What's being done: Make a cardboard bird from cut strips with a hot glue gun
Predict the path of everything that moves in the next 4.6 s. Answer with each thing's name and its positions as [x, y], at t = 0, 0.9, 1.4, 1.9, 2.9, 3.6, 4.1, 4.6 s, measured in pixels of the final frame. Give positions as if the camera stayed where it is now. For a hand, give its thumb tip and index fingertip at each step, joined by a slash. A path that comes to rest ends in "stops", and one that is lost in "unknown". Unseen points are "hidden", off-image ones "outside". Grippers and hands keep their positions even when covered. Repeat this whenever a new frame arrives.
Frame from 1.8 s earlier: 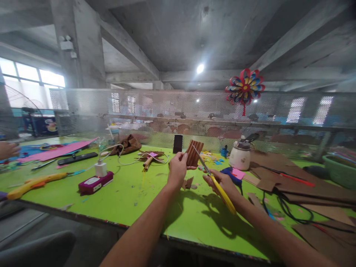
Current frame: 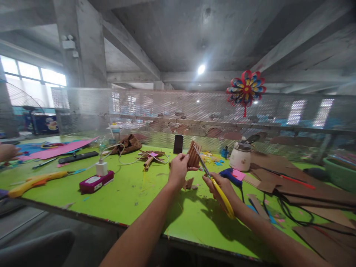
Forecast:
yellow-handled scissors: [214, 183] hidden hidden [215, 180] hidden hidden [220, 177] [220, 184]
corrugated brown cardboard piece: [194, 155] [200, 159] [200, 159] [200, 160] [203, 162] [204, 162] [202, 165] [206, 168]
left hand: [191, 155]/[191, 158] [197, 159]/[196, 162] [197, 160]/[197, 163] [196, 161]/[196, 164] [200, 163]/[199, 166] [201, 162]/[199, 166] [201, 163]/[200, 166] [204, 168]/[205, 168]

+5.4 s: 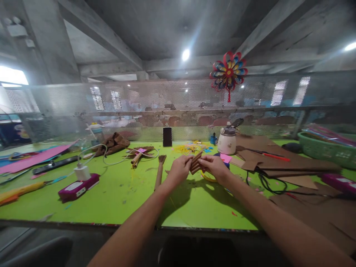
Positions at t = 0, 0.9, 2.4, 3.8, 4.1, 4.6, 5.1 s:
left hand: [192, 161]/[197, 160] [193, 158]/[192, 163] [193, 160]/[191, 164] [195, 163]/[198, 162] stops

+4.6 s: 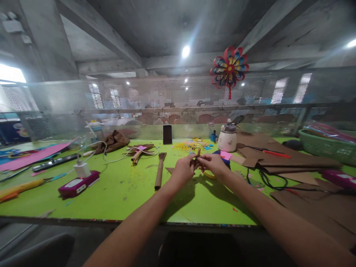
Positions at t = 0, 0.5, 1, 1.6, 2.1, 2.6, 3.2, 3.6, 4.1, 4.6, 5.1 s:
corrugated brown cardboard piece: [197, 160] [197, 161] [196, 160] [196, 159] [199, 158] [200, 157] [201, 156] [200, 154] [204, 155] [204, 154] [199, 160]
left hand: [195, 163]/[199, 157] [196, 162]/[199, 157] [196, 162]/[198, 162] [196, 163]/[200, 163] [197, 164]/[199, 163] [200, 162]/[199, 165] [200, 161]/[198, 166] [195, 162]/[195, 166] [201, 161]/[199, 166] [199, 162]/[200, 165] [195, 162]/[197, 168]
right hand: [197, 159]/[198, 163] [197, 159]/[197, 164] [196, 162]/[194, 164] [196, 161]/[198, 163] [196, 161]/[201, 165] [198, 158]/[203, 161] [200, 156]/[203, 159] [213, 144]/[215, 147] [200, 156]/[201, 159] [200, 156]/[199, 159] [196, 162]/[194, 165]

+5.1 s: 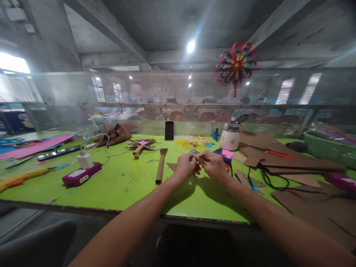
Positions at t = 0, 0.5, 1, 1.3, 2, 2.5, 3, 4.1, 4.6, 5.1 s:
corrugated brown cardboard piece: [201, 156] [201, 152] [202, 152] [201, 155] [204, 156] [199, 165] [205, 170] [209, 174] [212, 172] [201, 156]
narrow brown cardboard offcut: hidden hidden hidden hidden hidden hidden hidden [212, 180] [217, 189] [217, 189]
left hand: [196, 159]/[198, 164] [197, 155]/[199, 161] [196, 156]/[197, 162] [196, 159]/[196, 165] [175, 144]/[175, 144] [177, 147]/[177, 148] [181, 153]/[181, 155] [202, 175]/[206, 169] [199, 172]/[204, 171] [206, 162]/[206, 166]
right hand: [197, 158]/[195, 161] [201, 151]/[198, 152] [200, 153]/[198, 154] [198, 157]/[197, 160] [202, 153]/[202, 156] [198, 163]/[197, 164] [202, 161]/[208, 169] [211, 172]/[213, 173] [213, 170]/[217, 172] [204, 154]/[207, 157]

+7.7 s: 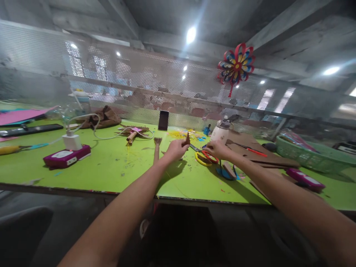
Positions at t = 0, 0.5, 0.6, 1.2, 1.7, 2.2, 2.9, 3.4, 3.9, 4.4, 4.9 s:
corrugated brown cardboard piece: [187, 140] [188, 142] [188, 142] [191, 142] [192, 139] [197, 138] [196, 139] [196, 139] [196, 139] [196, 139] [194, 134]
right hand: [205, 150]/[208, 154] [204, 160]/[207, 161] [203, 158]/[208, 161] [201, 147]/[203, 153] [192, 139]/[191, 144] [198, 139]/[193, 141] [193, 144]/[191, 144] [196, 141]/[195, 144] [193, 143]/[192, 146] [193, 144]/[192, 148] [195, 142]/[192, 142]

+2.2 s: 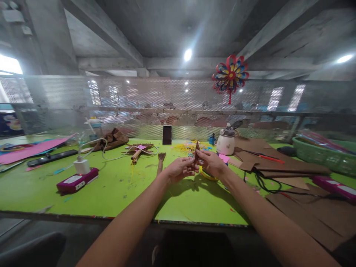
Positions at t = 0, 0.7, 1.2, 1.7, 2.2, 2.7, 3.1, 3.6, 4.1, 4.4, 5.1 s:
corrugated brown cardboard piece: [197, 151] [197, 153] [197, 152] [198, 152] [197, 152] [194, 148] [195, 148] [195, 148] [196, 149] [196, 150] [190, 162]
left hand: [195, 160]/[198, 163] [191, 160]/[193, 164] [193, 161]/[194, 163] [192, 161]/[192, 165] [194, 161]/[193, 166] [194, 158]/[195, 160] [194, 159]/[196, 161] [195, 160]/[196, 162] [194, 160]/[195, 162] [186, 155]/[185, 157] [170, 157]/[168, 160]
right hand: [198, 153]/[194, 155] [194, 159]/[193, 158] [196, 155]/[197, 157] [194, 157]/[195, 160] [194, 158]/[194, 163] [195, 157]/[193, 156] [194, 156]/[192, 159] [194, 157]/[192, 160] [194, 158]/[193, 160] [193, 160]/[193, 161] [189, 173]/[193, 175]

